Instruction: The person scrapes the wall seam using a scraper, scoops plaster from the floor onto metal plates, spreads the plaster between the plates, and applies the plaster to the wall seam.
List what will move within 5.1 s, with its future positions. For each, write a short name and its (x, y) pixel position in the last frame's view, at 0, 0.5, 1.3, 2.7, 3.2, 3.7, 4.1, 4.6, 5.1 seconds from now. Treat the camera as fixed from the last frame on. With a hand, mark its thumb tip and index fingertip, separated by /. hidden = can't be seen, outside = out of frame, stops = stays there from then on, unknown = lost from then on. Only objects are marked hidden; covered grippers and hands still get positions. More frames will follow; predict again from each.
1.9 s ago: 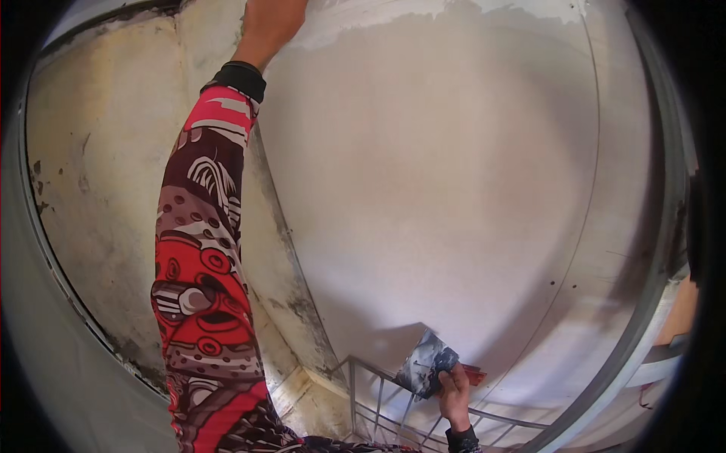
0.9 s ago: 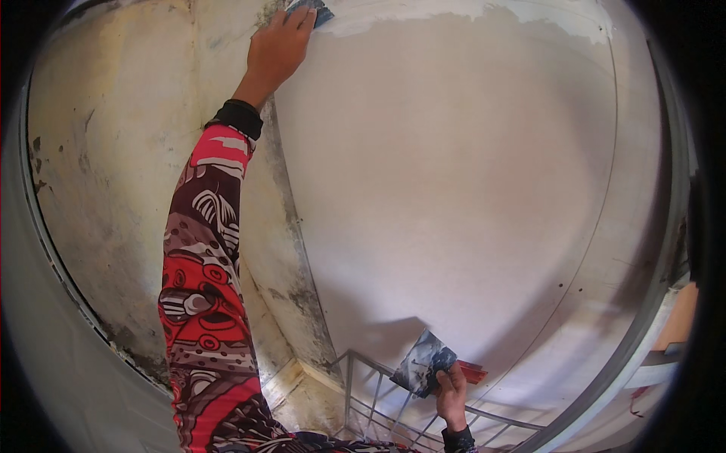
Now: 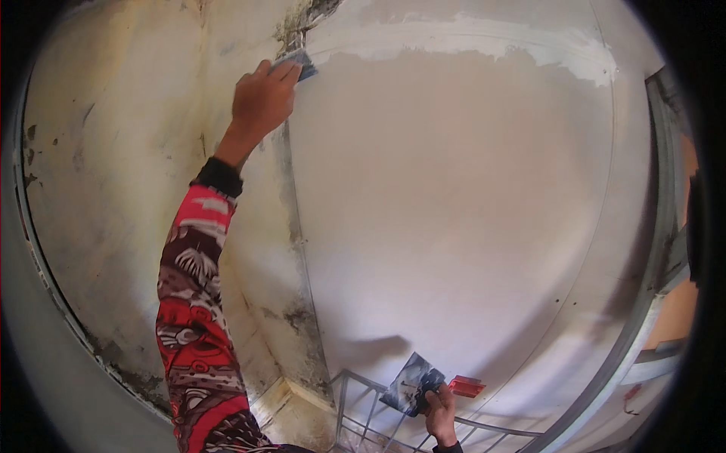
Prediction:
blue-grey metal scraper plate: (293, 67) (282, 364) hidden (317, 445) outside outside outside outside outside
plaster-smeared metal plate: (413, 384) (417, 389) (328, 412) (280, 407) outside outside outside outside outside
left hand: (288, 87)/(297, 66) (273, 358)/(279, 358) (271, 431)/(272, 430) (310, 447)/(308, 451) outside outside outside outside outside
right hand: (428, 394)/(425, 383) (429, 395)/(427, 388) (343, 420)/(339, 417) (276, 393)/(268, 406) outside outside outside outside outside

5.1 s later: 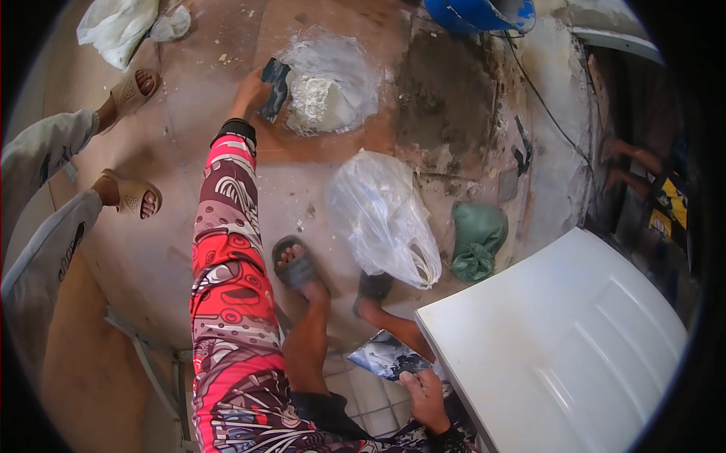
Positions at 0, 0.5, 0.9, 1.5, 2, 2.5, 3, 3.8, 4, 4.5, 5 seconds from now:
blue-grey metal scraper plate: (273, 89) (285, 104) (319, 90) hidden hidden hidden hidden hidden hidden hidden hidden
plaster-smeared metal plate: (389, 357) (391, 334) (419, 257) hidden hidden hidden hidden hidden hidden hidden hidden
left hand: (268, 83)/(268, 70) (284, 97)/(288, 91) (304, 93)/(312, 68) unknown
right hand: (404, 373)/(406, 382) (405, 353)/(405, 358) (438, 280)/(439, 254) unknown

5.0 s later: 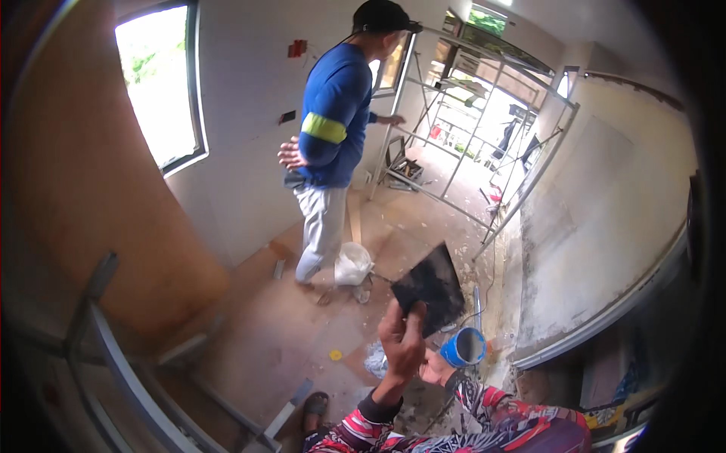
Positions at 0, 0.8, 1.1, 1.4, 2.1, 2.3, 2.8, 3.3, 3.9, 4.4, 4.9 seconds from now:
blue-grey metal scraper plate: (430, 290) (433, 326) (463, 301) (502, 276) (396, 276) (333, 320) (322, 436) outside outside outside hidden
plaster-smeared metal plate: (396, 323) (376, 311) (384, 319) (396, 319) (394, 329) (390, 328) (385, 329) (362, 327) outside hidden hidden
left hand: (419, 301)/(420, 288) (426, 343)/(420, 334) (462, 307)/(449, 308) (499, 281)/(487, 280) (392, 265)/(385, 267) (328, 303)/(321, 310) (306, 436)/(309, 429) outside outside outside unknown
right hand: (416, 346)/(413, 343) (403, 314)/(391, 309) (405, 317)/(393, 312) (415, 322)/(406, 315) (409, 326)/(401, 319) (410, 328)/(400, 319) (403, 329)/(393, 321) (382, 326)/(367, 320) outside unknown

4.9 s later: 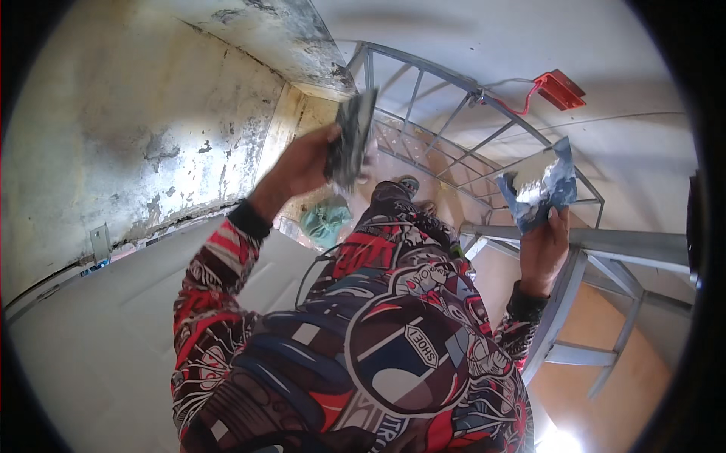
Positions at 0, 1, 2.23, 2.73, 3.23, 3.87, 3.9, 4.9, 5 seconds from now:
blue-grey metal scraper plate: (352, 139) (340, 126) (434, 103) (370, 140) (366, 74) hidden hidden hidden hidden
plaster-smeared metal plate: (538, 185) (481, 150) (507, 83) (456, 99) (469, 96) (484, 84) (486, 87) (479, 87) (477, 88)
left hand: (335, 121)/(360, 128) (332, 136)/(342, 108) (359, 117)/(398, 96) (360, 135)/(369, 119) (338, 84)/(357, 57) unknown
right hand: (555, 212)/(556, 186) (501, 175)/(502, 150) (523, 126)/(517, 96) (474, 117)/(464, 116) (479, 139)/(481, 123) (516, 129)/(513, 86) (516, 130)/(514, 87) (498, 138)/(490, 122) (497, 138)/(487, 123)

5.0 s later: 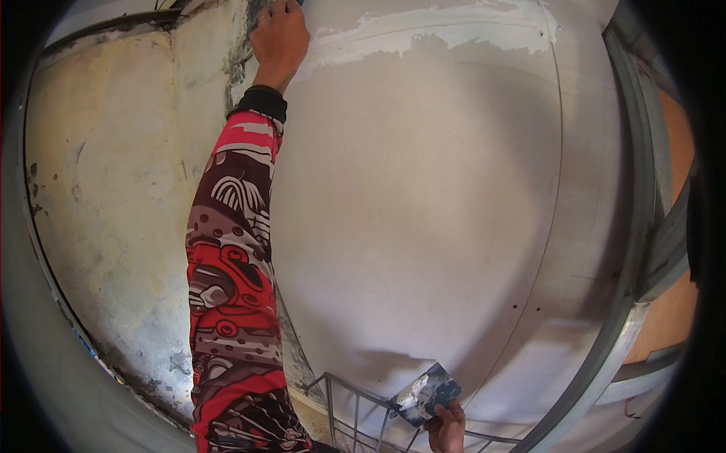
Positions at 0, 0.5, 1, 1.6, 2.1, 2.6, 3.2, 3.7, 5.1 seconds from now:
blue-grey metal scraper plate: (295, 3) outside outside hidden hidden hidden (292, 16) (277, 48) (379, 406)
left hand: (295, 19)/(293, 10) (306, 10)/(303, 5) (312, 4)/(307, 0) outside outside outside (273, 30)/(288, 14) (264, 66)/(273, 51) (359, 415)/(372, 403)
right hand: (437, 412)/(431, 407) (437, 408)/(431, 405) (441, 409)/(434, 405) (440, 404)/(437, 399) (437, 408)/(436, 394) (438, 408)/(437, 394) (438, 408)/(438, 395) (439, 405)/(437, 392) (441, 410)/(442, 396)

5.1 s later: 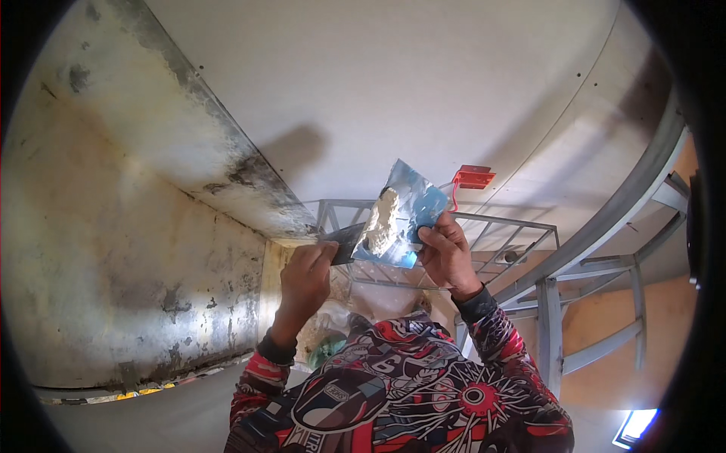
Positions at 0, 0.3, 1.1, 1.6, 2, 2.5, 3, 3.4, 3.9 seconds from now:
blue-grey metal scraper plate: (343, 243) (317, 244) (348, 248) (338, 225) (345, 210) (390, 229) (421, 195) (471, 212) (446, 232)
plaster-smeared metal plate: (399, 215) (405, 202) (398, 205) (391, 248) (392, 225) (439, 227) (489, 254) (506, 255) (514, 273)
left hand: (323, 263)/(331, 243) (307, 255)/(314, 251) (342, 258)/(347, 250) (327, 237)/(333, 224) (331, 238)/(333, 229) (356, 252)/(378, 229) (407, 213)/(405, 216) (451, 230)/(453, 227) (433, 240)/(432, 234)
right hand: (423, 231)/(419, 211) (427, 225)/(423, 204) (416, 229)/(412, 215) (418, 271)/(402, 245) (418, 241)/(410, 222) (455, 244)/(453, 230) (500, 274)/(498, 261) (515, 277)/(513, 264) (515, 291)/(516, 277)

